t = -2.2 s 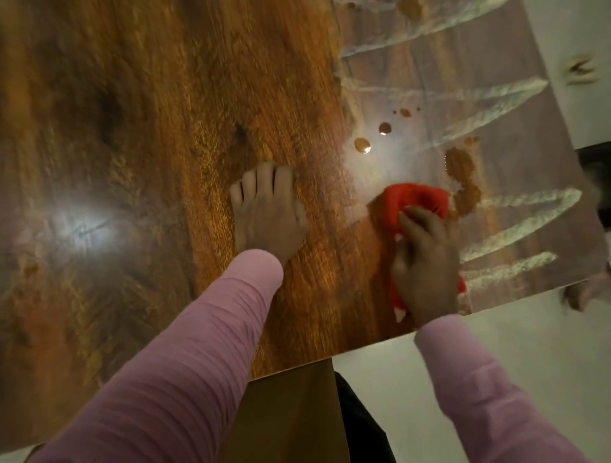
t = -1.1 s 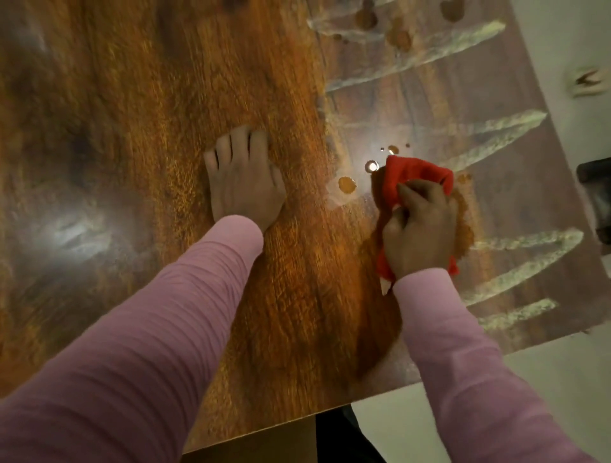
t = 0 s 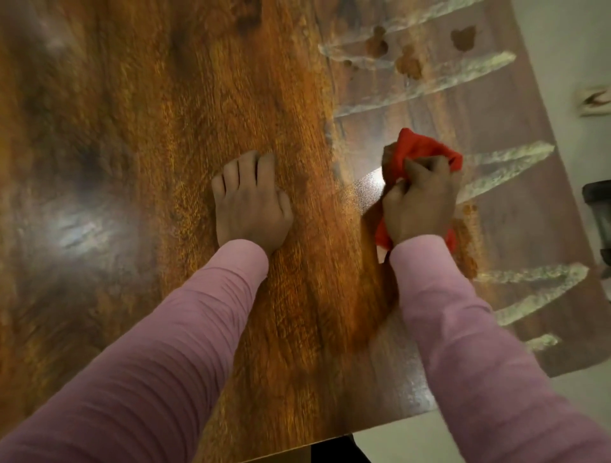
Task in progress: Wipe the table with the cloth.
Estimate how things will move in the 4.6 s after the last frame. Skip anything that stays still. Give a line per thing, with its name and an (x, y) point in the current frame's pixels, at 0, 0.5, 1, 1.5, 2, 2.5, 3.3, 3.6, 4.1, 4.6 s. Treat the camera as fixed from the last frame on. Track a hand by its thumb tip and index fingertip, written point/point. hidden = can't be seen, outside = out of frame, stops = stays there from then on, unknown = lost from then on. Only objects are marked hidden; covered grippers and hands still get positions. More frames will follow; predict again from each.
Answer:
red cloth: (420, 189) (410, 171) (415, 149) (412, 133) (395, 110) (366, 102) (366, 64) (333, 69) (322, 53) (294, 38)
left hand: (274, 190)/(265, 164) (276, 192)/(269, 170) (275, 191)/(269, 172) (269, 184)/(266, 174) (262, 84)/(252, 68) (264, 87)/(255, 76) (264, 91)/(257, 76) (260, 86)/(250, 79) (264, 86)/(256, 79) (264, 91)/(254, 81)
right hand: (408, 180)/(407, 167) (400, 162)/(395, 156) (402, 139)/(398, 123) (399, 126)/(393, 118) (379, 103)/(374, 94) (351, 97)/(344, 81) (349, 59)/(345, 56) (319, 60)/(312, 49) (308, 41)/(299, 30) (279, 30)/(271, 19)

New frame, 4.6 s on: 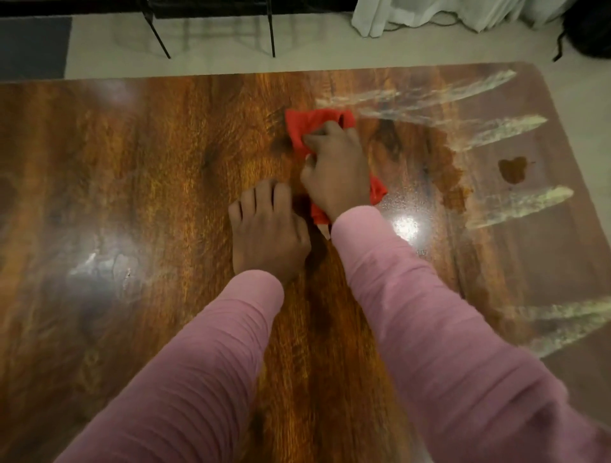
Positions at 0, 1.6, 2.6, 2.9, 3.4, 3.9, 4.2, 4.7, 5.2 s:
red cloth: (329, 162) (304, 92) (402, 104) (451, 105) (420, 103) (431, 113) (492, 107) (494, 137) (509, 166)
left hand: (292, 218)/(283, 203) (271, 125)/(271, 117) (287, 126)/(281, 112) (358, 121)/(354, 104) (379, 131)/(372, 121) (385, 130)/(378, 123) (384, 131)/(377, 122) stops
right hand: (314, 156)/(307, 142) (293, 81)/(289, 63) (389, 98)/(381, 88) (439, 93)/(426, 88) (412, 92)/(401, 83) (421, 103)/(408, 91) (481, 99)/(467, 101) (483, 127)/(466, 121) (499, 154)/(483, 148)

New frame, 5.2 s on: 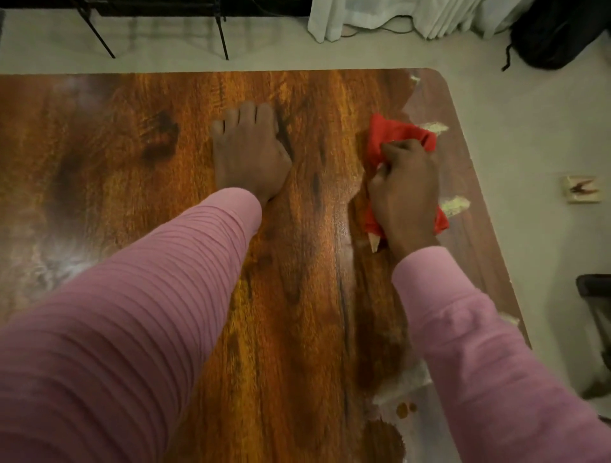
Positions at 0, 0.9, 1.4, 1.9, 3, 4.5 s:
red cloth: (403, 177) (387, 249) (387, 289) (368, 346) (423, 447) outside
left hand: (268, 134)/(265, 125) (260, 237)/(263, 226) (265, 235)/(264, 225) (262, 247)/(264, 229) (276, 362)/(277, 347) outside/(306, 445)
right hand: (390, 165)/(379, 157) (373, 241)/(363, 216) (374, 282)/(364, 251) (356, 343)/(342, 309) (403, 434)/(393, 393) outside

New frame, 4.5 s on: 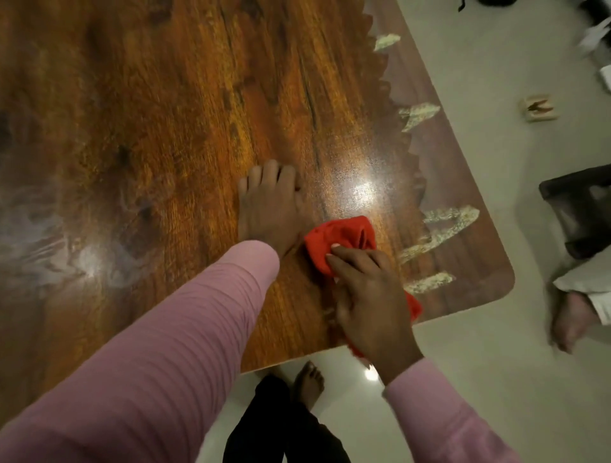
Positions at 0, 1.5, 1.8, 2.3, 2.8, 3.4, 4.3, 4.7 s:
red cloth: (357, 279) (427, 282) (461, 243) (500, 246) (495, 222) (454, 180) (445, 124) (417, 117)
left hand: (294, 191)/(291, 186) (293, 190)/(290, 186) (292, 193)/(291, 188) (304, 190)/(302, 185) (358, 156)/(355, 151) (357, 156)/(355, 153) (332, 76)/(329, 72) (331, 80)/(329, 81)
right hand: (348, 285)/(332, 257) (408, 281)/(403, 252) (447, 237)/(437, 215) (484, 243)/(478, 219) (483, 219)/(472, 197) (438, 176)/(429, 158) (434, 121)/(427, 104) (407, 116)/(397, 98)

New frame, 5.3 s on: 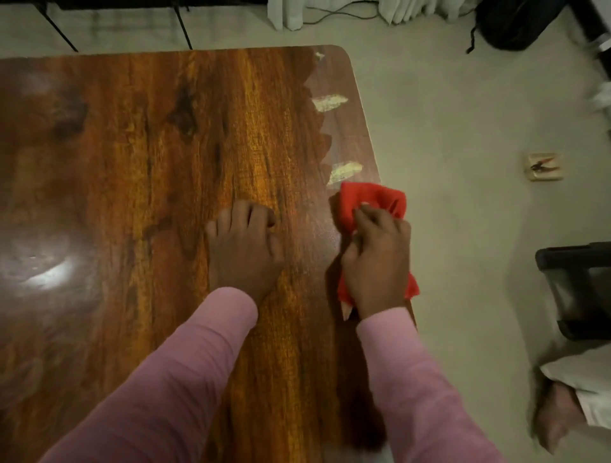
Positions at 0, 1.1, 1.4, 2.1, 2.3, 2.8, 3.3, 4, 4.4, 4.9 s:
red cloth: (375, 241) (376, 163) (322, 159) (350, 113) (347, 80) (349, 63) (346, 57) (359, 90) (376, 163) (404, 286)
left hand: (265, 233)/(267, 227) (271, 130)/(268, 124) (270, 129)/(265, 122) (275, 130)/(269, 127) (275, 131)/(268, 127) (274, 130)/(268, 128) (274, 129)/(268, 128) (272, 141)/(268, 132) (275, 189)/(273, 179) (280, 271)/(285, 258)
right hand: (360, 234)/(359, 208) (362, 154)/(357, 142) (303, 154)/(295, 142) (340, 104)/(328, 93) (332, 67)/(328, 72) (337, 54)/(328, 55) (335, 53)/(328, 54) (355, 91)/(341, 94) (364, 155)/(355, 134) (390, 280)/(383, 252)

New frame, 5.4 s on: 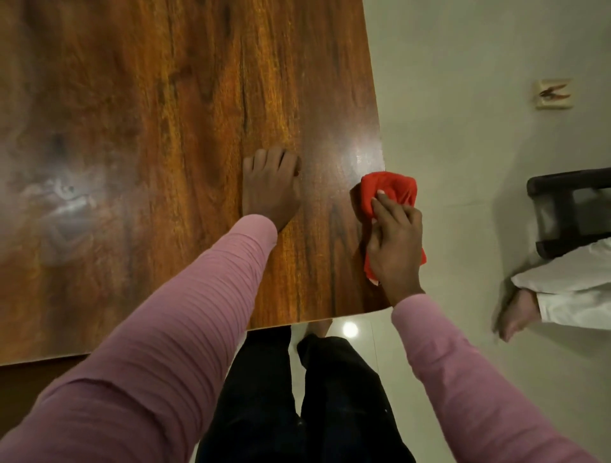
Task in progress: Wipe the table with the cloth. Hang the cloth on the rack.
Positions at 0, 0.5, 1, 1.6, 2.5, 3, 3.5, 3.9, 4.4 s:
red cloth: (391, 224) (390, 272) (380, 282) (495, 189) outside outside outside outside outside
left hand: (288, 175)/(289, 169) (303, 252)/(303, 242) (308, 241)/(308, 232) (408, 166)/(411, 162) outside outside outside outside outside
right hand: (378, 220)/(376, 197) (374, 270)/(370, 246) (374, 268)/(364, 246) (510, 161)/(506, 148) outside outside outside outside outside

